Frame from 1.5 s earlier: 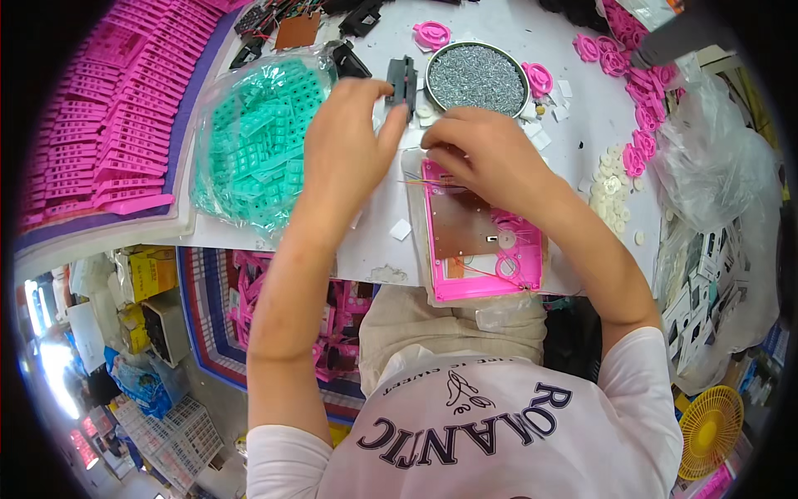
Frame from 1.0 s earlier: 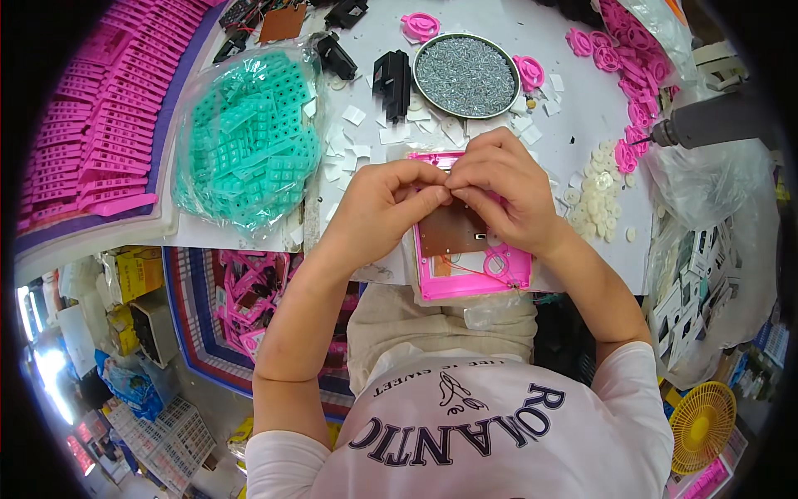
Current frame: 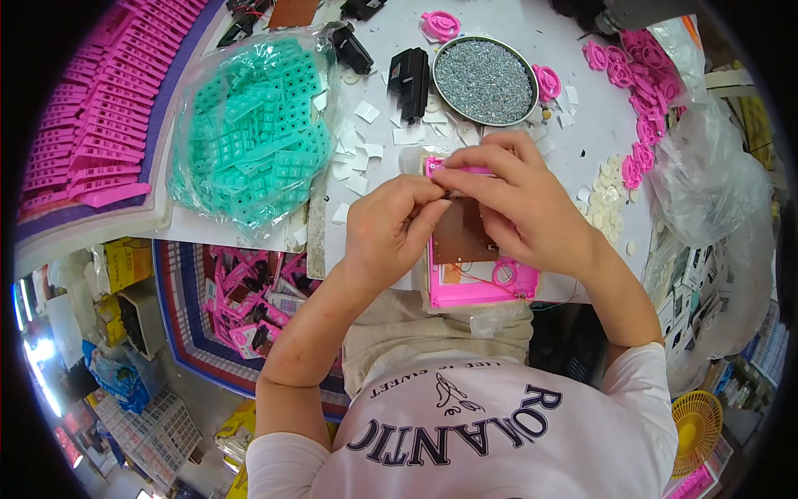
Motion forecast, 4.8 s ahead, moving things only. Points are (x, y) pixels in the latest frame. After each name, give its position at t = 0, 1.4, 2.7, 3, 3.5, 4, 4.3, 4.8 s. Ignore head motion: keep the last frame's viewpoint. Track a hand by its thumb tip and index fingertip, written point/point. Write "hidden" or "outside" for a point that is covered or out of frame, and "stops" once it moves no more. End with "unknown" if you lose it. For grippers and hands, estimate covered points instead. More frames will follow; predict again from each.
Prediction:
black plastic motor module: (410, 84) (492, 230) (479, 234) (477, 235) (494, 230) (498, 225) stops
gray electric screwdriver: (642, 10) (642, 10) (642, 10) (642, 10) (649, 46) (652, 84) (652, 106) (680, 278)
left hand: (443, 204)/(439, 193) (461, 208)/(464, 199) (462, 222)/(456, 219) (468, 215)/(458, 211) (478, 147)/(462, 143) (493, 90)/(484, 84) (495, 84)/(480, 84) (489, 245)/(495, 236)
right hand: (487, 209)/(447, 180) (493, 248)/(494, 202) (505, 254)/(497, 227) (503, 258)/(498, 226) (507, 255)/(500, 203) unknown

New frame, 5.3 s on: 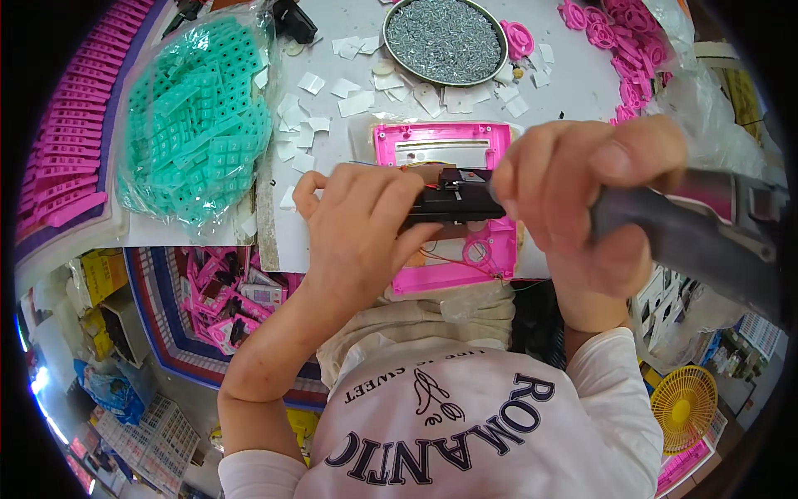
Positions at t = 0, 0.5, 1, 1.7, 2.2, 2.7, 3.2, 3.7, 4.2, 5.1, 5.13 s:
black plastic motor module: (446, 201) (437, 203) (445, 194) (448, 142) (458, 145) (454, 142) (454, 142) (488, 142) (477, 144) hidden hidden
gray electric screwdriver: (667, 231) (638, 227) (662, 130) (662, 130) (662, 130) (697, 72) (707, 200) (720, 193) (679, 101) hidden hidden
pink round knob: (617, 136) (617, 136) (617, 136) (617, 136) (617, 136) hidden hidden hidden hidden (541, 174) (509, 197)
left hand: (428, 224)/(421, 188) (425, 232)/(420, 192) (432, 221)/(422, 185) (422, 203)/(416, 146) (422, 179)/(417, 136) (450, 38)/(442, 35) (469, 188)/(472, 186) (482, 172)/(483, 158) (462, 164)/(468, 141) (364, 321)/(372, 271) (397, 315)/(411, 263)
right hand: (617, 310)/(598, 171) (500, 270)/(508, 166) (493, 256)/(465, 64) (481, 141)/(479, 104) (499, 153)/(477, 112) unknown

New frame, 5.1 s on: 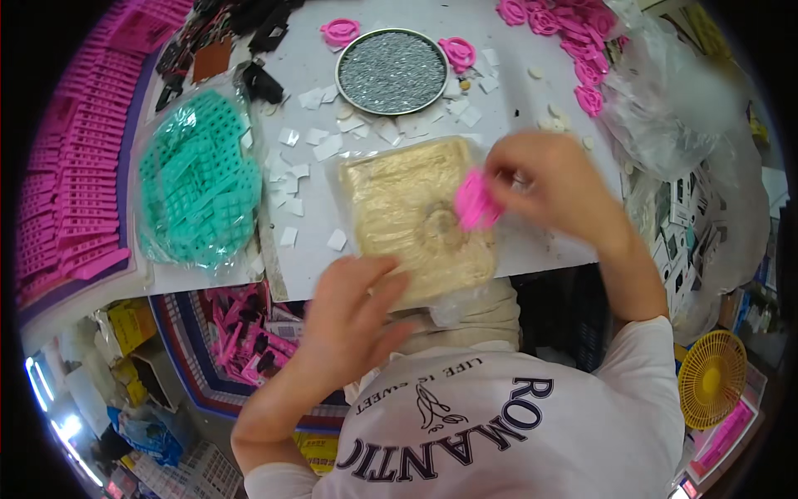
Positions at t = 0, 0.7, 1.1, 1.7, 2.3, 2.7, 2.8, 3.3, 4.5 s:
pink round knob: (478, 201) (452, 225) stops
pink toy panel with keypad grid: (102, 262) (102, 262) (102, 262) (102, 251) (443, 206) (474, 215) (484, 207) (326, 208) (404, 194)
left hand: (394, 323)/(396, 274) (146, 105)/(132, 92) (82, 200)/(64, 225) (95, 245)/(93, 241) (377, 304)/(393, 249) (331, 243)/(358, 191) (332, 276)/(389, 228) (267, 244)/(305, 224) (346, 258)/(249, 213)
right hand: (508, 170)/(513, 158) (552, 163)/(551, 134) (532, 164)/(530, 158) (525, 204)/(522, 203) (498, 185)/(443, 143) (518, 233)/(490, 178) (490, 280)/(476, 217) (660, 191)/(664, 179) (414, 265)/(423, 184)

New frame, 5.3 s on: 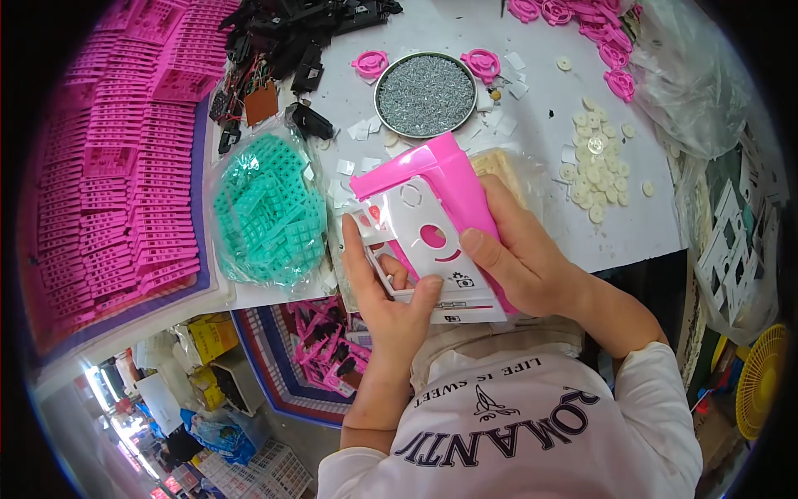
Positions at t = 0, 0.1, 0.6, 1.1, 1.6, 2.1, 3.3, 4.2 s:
pink toy panel with keypad grid: (439, 218) (439, 217) (405, 206) (398, 223) (411, 201) (481, 238) (468, 231) (468, 233)
white printed faceplate: (424, 253) (427, 252) (388, 232) (390, 249) (409, 217) (477, 274) stops
left hand: (435, 276)/(345, 220) (439, 277)/(348, 221) (395, 249)/(310, 212) (302, 236)/(328, 215) (336, 257)/(367, 234) (412, 255)/(423, 237) (468, 275)/(476, 244) (473, 270)/(480, 242)
right hand: (465, 234)/(447, 194) (466, 233)/(447, 196) (457, 294)/(435, 224) (471, 307)/(446, 248) (494, 283)/(475, 215) (530, 192)/(496, 176) (587, 113)/(592, 109) (501, 228)/(510, 218)

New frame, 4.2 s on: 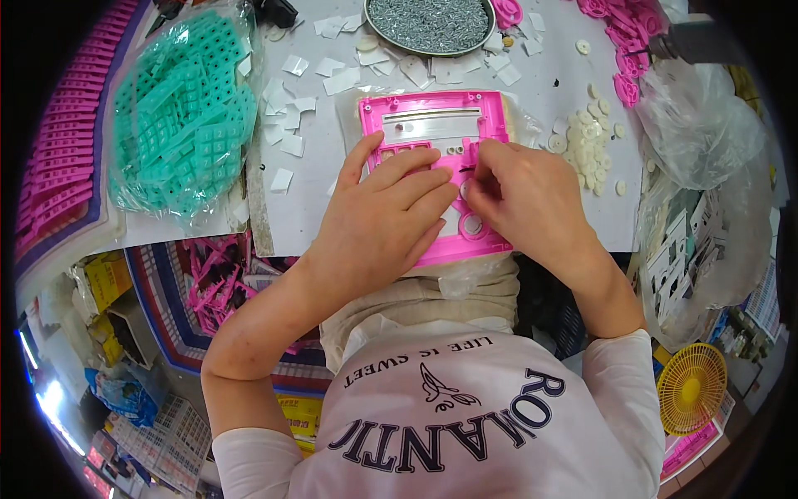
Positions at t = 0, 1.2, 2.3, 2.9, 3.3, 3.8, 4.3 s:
gray electric screwdriver: (704, 42) (657, 23) (693, 257) (656, 218) (628, 199) (682, 133) hidden
pink toy panel with keypad grid: (436, 177) (458, 177) (435, 172) (439, 174) (446, 171) (446, 182) (446, 182)
white printed faceplate: (446, 222) hidden hidden hidden hidden (420, 225) (420, 225)
small white plastic disc: (474, 187) hidden (480, 190) (484, 192) (474, 195) (460, 199) hidden
left hand: (432, 222)/(452, 191) (464, 172)/(475, 165) (460, 252)/(469, 204) (446, 230)/(462, 207) (450, 225)/(458, 209) (213, 151)/(214, 127) (391, 189)/(404, 130)

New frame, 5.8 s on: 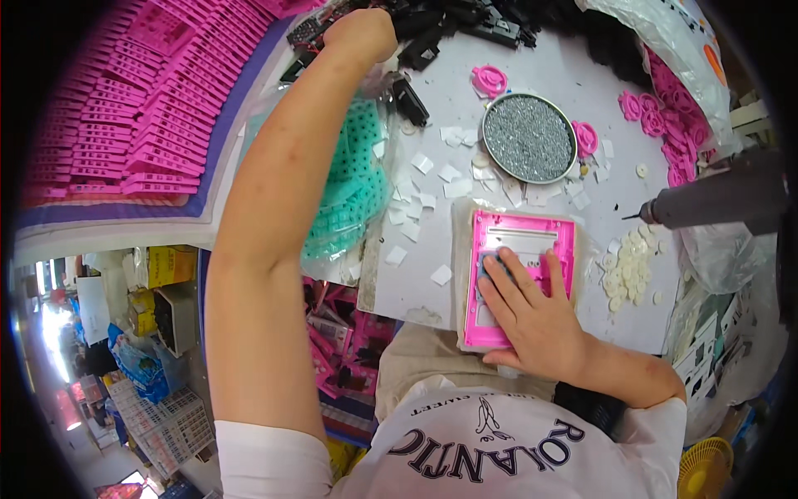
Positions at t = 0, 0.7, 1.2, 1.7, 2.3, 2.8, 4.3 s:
brown and green circuit board with wires: hidden hidden (388, 57) outside (563, 253) (519, 273) (508, 241)
left hand: (377, 47)/(376, 41) outside (381, 41)/(358, 50) outside (466, 346)/(497, 308) (487, 300)/(502, 274) (503, 292)/(499, 240)
right hand: (489, 361)/(490, 283) (494, 352)/(491, 292) (504, 330)/(497, 295) (521, 326)/(518, 302) (559, 246)/(530, 216) (532, 249)/(505, 246) (521, 253)/(481, 232)

